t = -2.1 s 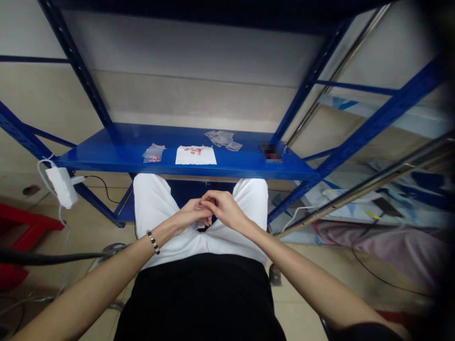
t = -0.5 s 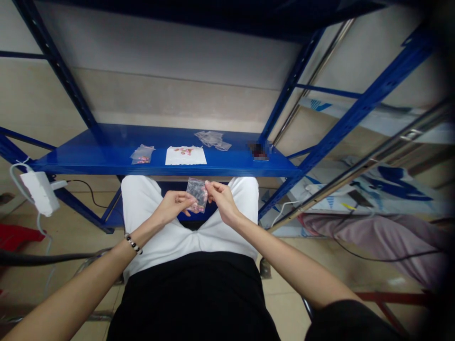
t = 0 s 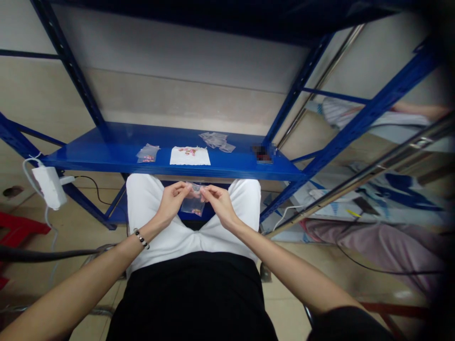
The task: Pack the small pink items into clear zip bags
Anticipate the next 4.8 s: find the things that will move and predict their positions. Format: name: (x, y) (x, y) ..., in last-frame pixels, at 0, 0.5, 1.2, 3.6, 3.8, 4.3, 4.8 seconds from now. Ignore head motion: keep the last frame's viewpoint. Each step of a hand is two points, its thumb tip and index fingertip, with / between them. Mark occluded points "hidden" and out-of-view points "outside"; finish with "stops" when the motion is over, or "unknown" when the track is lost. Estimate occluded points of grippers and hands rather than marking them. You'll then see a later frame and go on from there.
clear zip bag: (193, 200) (197, 203) (201, 204) (148, 154) stops
clear zip bag: hidden hidden hidden (220, 142) (220, 139) (204, 183) (198, 201)
left hand: (193, 187)/(194, 191) (193, 189)/(194, 198) (199, 192)/(198, 201) (197, 206)/(198, 213) (195, 208)/(195, 215) (196, 191)/(194, 194) (197, 203)/(204, 194)
right hand: (202, 188)/(201, 197) (201, 190)/(199, 194) (202, 192)/(202, 199) (220, 145)/(220, 145) (223, 137)/(221, 139) (210, 175)/(214, 175) (201, 199)/(204, 194)

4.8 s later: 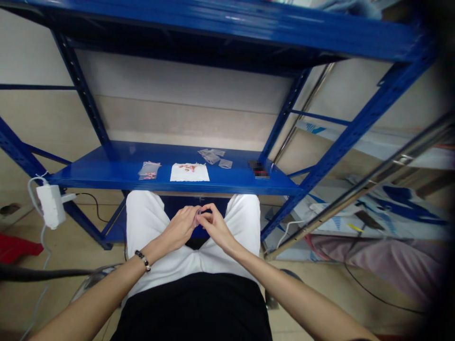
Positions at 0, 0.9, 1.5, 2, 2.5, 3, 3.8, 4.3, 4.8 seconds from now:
clear zip bag: (197, 218) hidden hidden (181, 215) (175, 200) (172, 201) (176, 206) (177, 214) (176, 210)
left hand: (196, 220)/(203, 210) (192, 228)/(199, 225) (198, 236)/(202, 232) (190, 216)/(187, 217) (186, 199)/(181, 201) (185, 198)/(178, 199) (185, 209)/(183, 207) (190, 207)/(189, 208) (192, 204)/(186, 206)
right hand: (200, 215)/(203, 210) (199, 239)/(188, 234) (198, 244)/(193, 244) (195, 222)/(186, 219) (194, 168)/(196, 168) (193, 170)/(196, 170) (176, 199)/(176, 203) (198, 169)/(195, 172) (194, 168)/(195, 169)

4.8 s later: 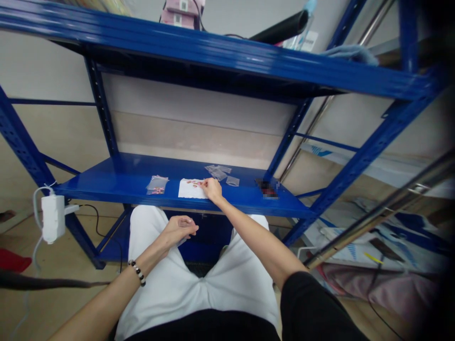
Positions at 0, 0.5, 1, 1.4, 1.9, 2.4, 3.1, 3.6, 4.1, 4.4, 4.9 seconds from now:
clear zip bag: (184, 230) (183, 235) (183, 238) (184, 236) (180, 228) (181, 230) (185, 225) (179, 214) (178, 214) (180, 216) (184, 222)
left hand: (202, 225)/(194, 226) (199, 228)/(197, 228) (200, 225)/(197, 226) (200, 223)/(200, 222) (195, 215)/(190, 216) (198, 222)/(192, 221) (201, 222)/(198, 223) (194, 211)/(193, 211) (193, 211)/(192, 210) (194, 215)/(194, 213) (200, 222)/(199, 221)
right hand: (201, 184)/(202, 186) (188, 217)/(187, 222) (186, 213)/(187, 218) (201, 182)/(200, 183) (190, 183)/(191, 184) (181, 213)/(181, 216) (210, 179)/(208, 180) (200, 179)/(199, 180) (196, 181)/(195, 182) stops

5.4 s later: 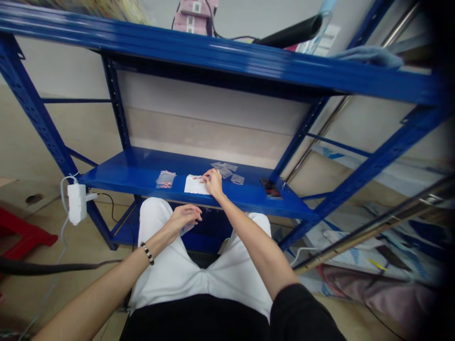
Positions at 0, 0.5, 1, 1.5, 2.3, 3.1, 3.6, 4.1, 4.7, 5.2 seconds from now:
clear zip bag: (188, 224) (190, 237) (200, 254) (202, 249) (212, 225) (212, 229) (208, 233) (211, 236) (211, 245) (208, 240)
left hand: (202, 214)/(201, 212) (201, 219)/(201, 221) (217, 253)/(218, 253) (215, 246)/(218, 244) (216, 238)/(217, 237) (213, 232)/(213, 228) (208, 219)/(208, 225) (210, 220)/(209, 226) (213, 227)/(211, 234) (209, 219)/(207, 227)
right hand: (205, 176)/(203, 177) (216, 228)/(214, 228) (210, 234)/(209, 236) (212, 233)/(210, 237) (220, 221)/(218, 223) (219, 223)/(218, 226) (215, 224)/(213, 227) (217, 224)/(214, 230) (214, 230)/(211, 239) (216, 224)/(210, 232)

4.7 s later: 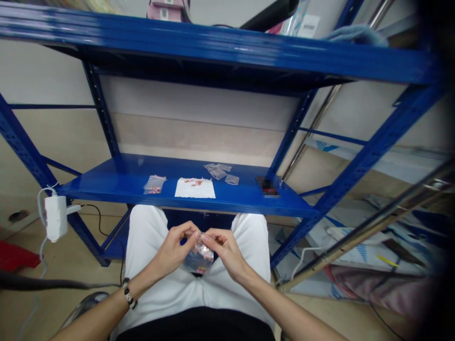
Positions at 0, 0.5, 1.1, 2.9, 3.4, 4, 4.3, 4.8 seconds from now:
clear zip bag: (199, 255) (196, 248) (196, 243) (153, 184) stops
clear zip bag: hidden hidden hidden hidden (199, 206) (195, 229) (196, 229) hidden
left hand: (202, 233)/(200, 241) (197, 224)/(196, 234) (198, 224)/(197, 234) (200, 227)/(198, 234) (195, 229)/(193, 202) (192, 229)/(200, 224) (196, 236)/(204, 228) (198, 247)/(206, 244)
right hand: (203, 236)/(201, 247) (205, 230)/(199, 238) (201, 230)/(199, 236) unknown

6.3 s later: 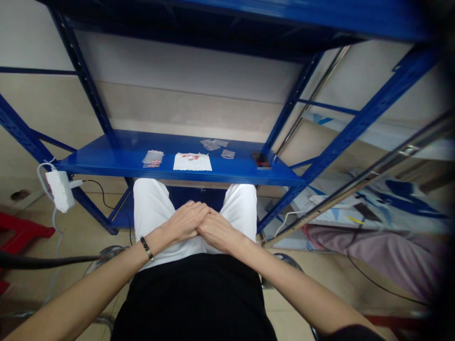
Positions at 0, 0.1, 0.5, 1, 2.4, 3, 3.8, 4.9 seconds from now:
clear zip bag: hidden hidden hidden (181, 188) (175, 196) (177, 198) (178, 199) (178, 202)
left hand: (202, 223)/(207, 219) (204, 225)/(208, 220) (195, 211)/(200, 210) (186, 190)/(186, 188) (188, 185)/(187, 186) (191, 190)/(191, 188) (192, 187)/(190, 190) (194, 193)/(194, 196)
right hand: (197, 228)/(194, 227) (197, 230)/(192, 227) (195, 219)/(194, 220) (202, 155)/(199, 154) (177, 179)/(179, 183) (183, 169)/(181, 172) (201, 155)/(199, 155) (182, 188)/(187, 193)

